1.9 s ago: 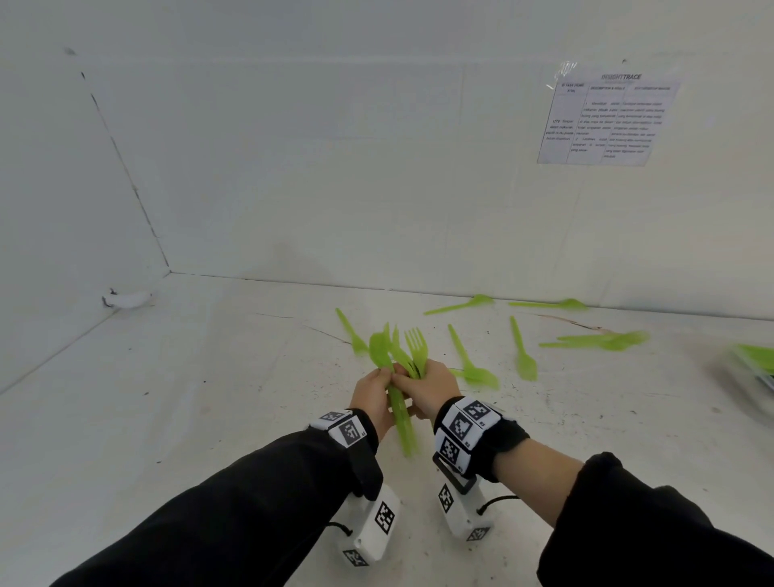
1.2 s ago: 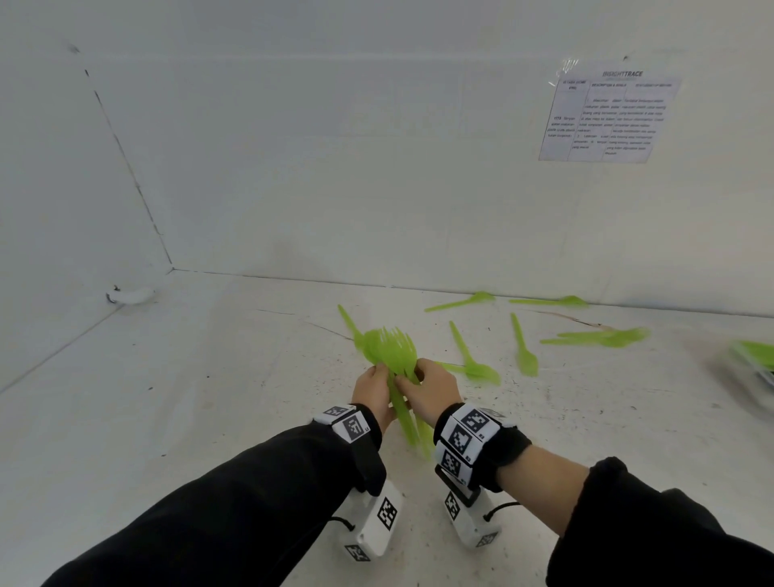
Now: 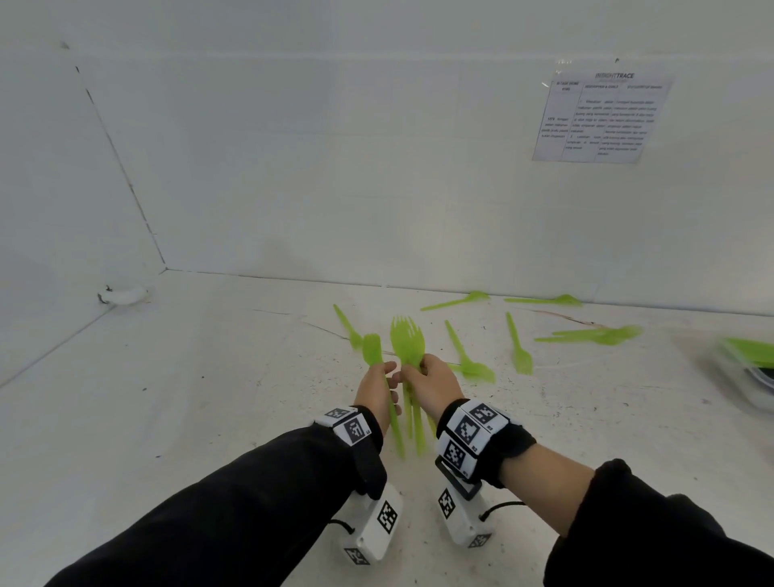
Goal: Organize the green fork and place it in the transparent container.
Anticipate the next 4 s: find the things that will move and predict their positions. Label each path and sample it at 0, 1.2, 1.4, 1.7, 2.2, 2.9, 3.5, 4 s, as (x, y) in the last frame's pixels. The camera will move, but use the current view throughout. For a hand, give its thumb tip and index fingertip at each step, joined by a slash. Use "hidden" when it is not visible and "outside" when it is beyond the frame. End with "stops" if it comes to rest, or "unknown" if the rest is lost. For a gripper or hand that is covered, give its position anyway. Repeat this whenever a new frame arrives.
right hand: (400, 366)/(408, 376) (407, 359)/(414, 363) (403, 368)/(394, 372) (405, 373)/(401, 370) (414, 367)/(408, 375) (412, 370)/(409, 375) (400, 368)/(391, 369) (391, 367)/(388, 373)

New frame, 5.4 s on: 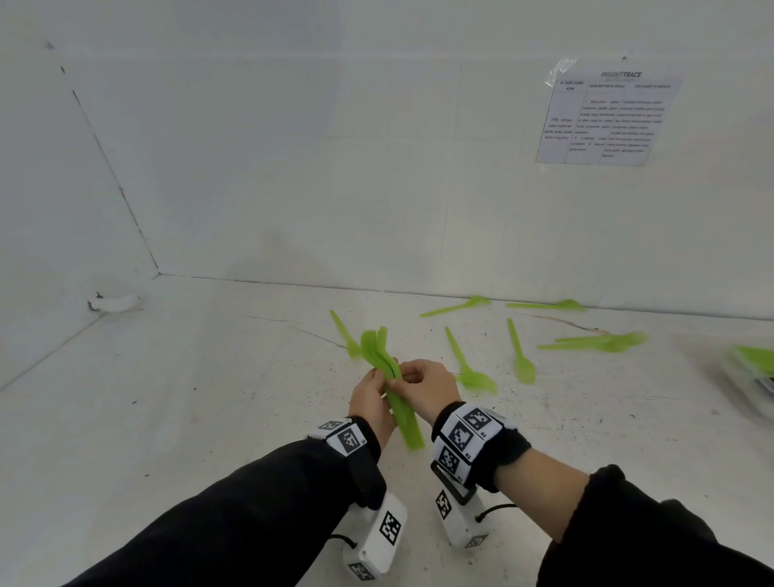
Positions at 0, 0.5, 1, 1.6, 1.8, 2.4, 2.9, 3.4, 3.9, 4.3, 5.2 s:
bunch of green plastic forks: (394, 387) (392, 390) (396, 391) (396, 393) (397, 394) (399, 398) (395, 392) (385, 397) (390, 401) (387, 388) (431, 389)
green plastic fork: (460, 356) (460, 356) (460, 356) (460, 356) (460, 356) (460, 356) (460, 356) (460, 356) (460, 356) (427, 342) (506, 352)
green plastic fork: (472, 381) (472, 381) (472, 381) (472, 381) (472, 381) (472, 381) (472, 381) (433, 390) (458, 353) (412, 348) (506, 346)
green plastic fork: (519, 352) (519, 352) (519, 352) (519, 352) (519, 352) (519, 352) (519, 352) (519, 352) (519, 352) (519, 352) (520, 369)
left hand: (382, 370)/(401, 362) (386, 369)/(404, 364) (388, 372)/(406, 364) (391, 374)/(407, 364) (391, 375)/(408, 369) (389, 374)/(409, 369) (391, 369)/(406, 368) (377, 371)/(396, 377) (381, 376)/(400, 381) (379, 364)/(400, 370) (426, 364)/(445, 372)
right hand: (388, 380)/(391, 371) (390, 385)/(393, 381) (390, 382)/(389, 381) (389, 383)/(388, 378) (392, 388)/(390, 381) (391, 400)/(403, 392) (390, 395)/(390, 388) (448, 384)/(431, 384) (452, 374)/(457, 365) (448, 345)/(429, 333) (522, 360)/(508, 349)

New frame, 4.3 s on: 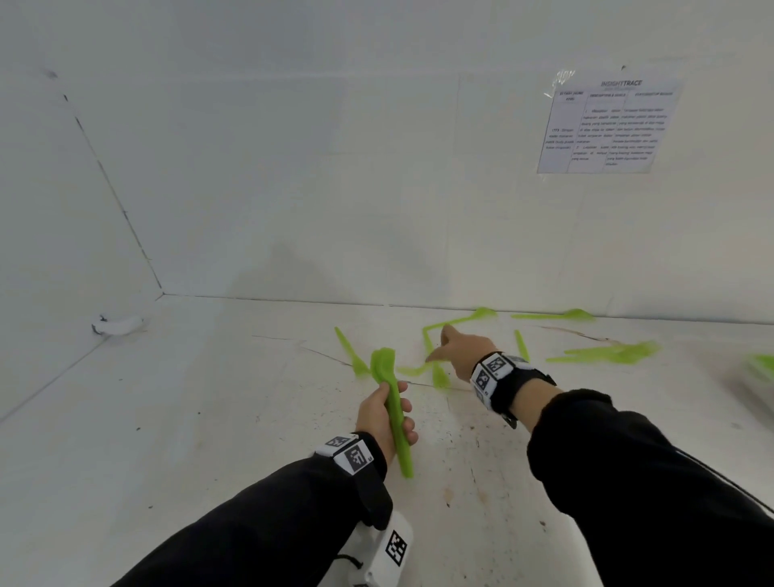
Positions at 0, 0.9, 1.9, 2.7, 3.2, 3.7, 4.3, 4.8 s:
bunch of green plastic forks: (394, 409) (439, 408) (466, 410) (497, 405) (502, 403) (484, 413) (512, 425) (513, 424)
green plastic fork: (433, 358) (522, 358) hidden hidden hidden hidden hidden hidden
green plastic fork: (418, 369) (510, 368) hidden hidden hidden hidden hidden hidden
green plastic fork: (522, 349) (535, 378) hidden hidden hidden hidden hidden hidden
green plastic forks: (606, 353) (606, 353) (619, 345) (621, 337) (564, 326) (512, 396) hidden hidden
left hand: (384, 384)/(407, 390) (433, 382)/(453, 391) (461, 384)/(481, 395) (489, 383)/(512, 393) (495, 379)/(514, 389) (475, 391)/(500, 396) (495, 408)/(514, 402) (498, 407)/(511, 402)
right hand: (455, 361)/(435, 348) (532, 374)/(517, 363) (616, 374)/(611, 372) (589, 339)/(591, 335) (542, 336)/(547, 339) (492, 410)/(499, 415) (503, 421)/(514, 428) (507, 415)/(515, 422)

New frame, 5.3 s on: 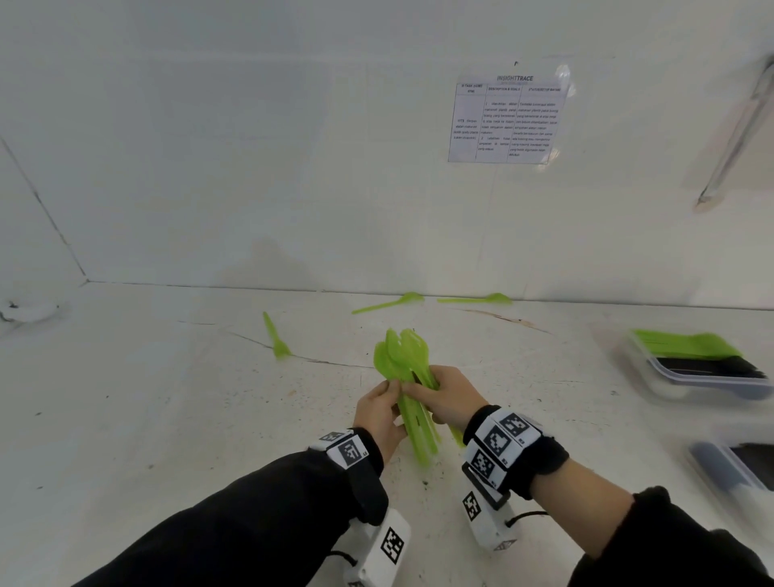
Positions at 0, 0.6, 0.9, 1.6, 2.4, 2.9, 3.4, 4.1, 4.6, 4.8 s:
bunch of green plastic forks: (411, 397) (413, 395) (412, 397) (405, 392) (406, 395) (409, 399) (408, 402) (410, 398) (404, 387) (399, 386)
right hand: (401, 382)/(406, 391) (408, 385)/(411, 383) (404, 389)/(411, 390) (398, 378)/(405, 388) (394, 384)/(401, 395) (397, 388)/(401, 395) (397, 392)/(409, 399) (400, 380)/(406, 379) (418, 363)/(418, 367) (400, 365)/(400, 373)

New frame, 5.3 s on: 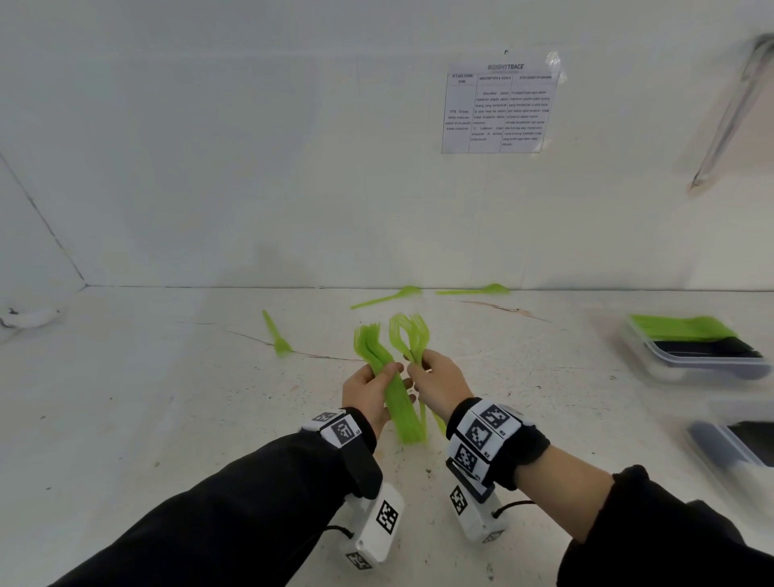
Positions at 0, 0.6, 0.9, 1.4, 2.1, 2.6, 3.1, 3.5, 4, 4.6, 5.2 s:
bunch of green plastic forks: (399, 379) (397, 386) (397, 387) (397, 384) (391, 388) (390, 392) (389, 392) (394, 391) stops
left hand: (396, 365)/(403, 366) (399, 370)/(401, 365) (401, 370)/(400, 368) (395, 369)/(399, 365) (395, 373)/(398, 369) (392, 374)/(398, 371) (390, 372)/(399, 369) (394, 374)/(401, 370) (392, 371)/(401, 368) (378, 377)/(396, 373) (388, 380)/(400, 369)
right hand: (410, 365)/(407, 374) (396, 371)/(400, 363) (406, 363)/(402, 360) (396, 366)/(401, 352) (400, 372)/(393, 362) (398, 373)/(396, 367) (388, 387)/(390, 373) (389, 383)/(393, 371) (389, 383)/(389, 373) (392, 381)/(391, 370) (396, 381)/(395, 363)

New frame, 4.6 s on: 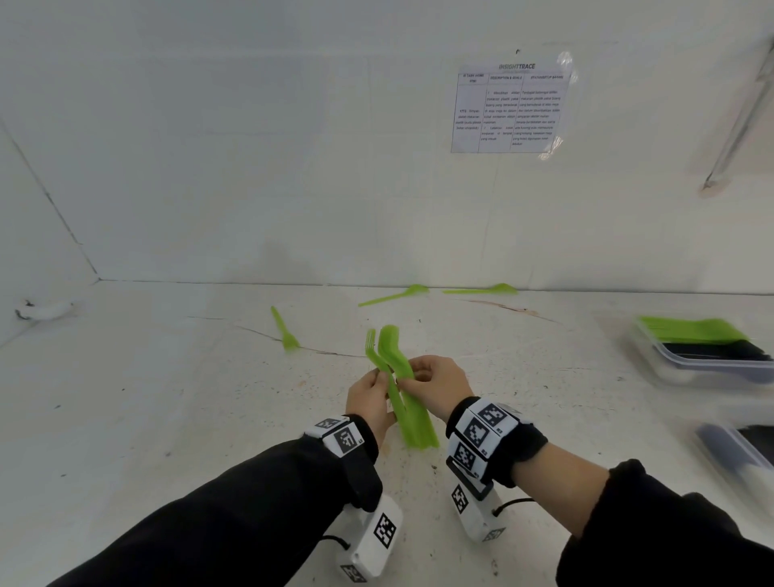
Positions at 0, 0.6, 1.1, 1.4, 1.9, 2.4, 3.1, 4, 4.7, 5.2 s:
bunch of green plastic forks: (403, 386) (405, 385) (397, 371) (365, 378) (264, 369) (276, 347) (315, 350) (371, 364) (401, 365) (400, 367)
green plastic fork: (284, 328) (284, 328) (284, 328) (284, 328) (284, 328) (260, 333) (378, 275) (454, 292) (443, 295) (453, 301)
green plastic fork: (394, 295) (394, 295) (394, 295) (394, 295) (394, 295) (394, 295) (394, 294) (458, 292) (444, 296) (454, 303)
left hand: (385, 373)/(403, 370) (396, 377)/(407, 366) (403, 370)/(409, 367) (364, 358)/(376, 360) (270, 347)/(276, 348) (279, 329)/(287, 329) (320, 333)/(327, 333) (375, 346)/(384, 347) (402, 346)/(412, 348) (401, 347)/(411, 350)
right hand: (400, 377)/(398, 367) (404, 377)/(402, 360) (398, 383)/(397, 356) (365, 374)/(358, 350) (306, 318)/(281, 318) (291, 316)/(292, 313) (379, 290)/(388, 291) (472, 298)/(468, 291) (458, 298)/(458, 305) (464, 310)/(472, 304)

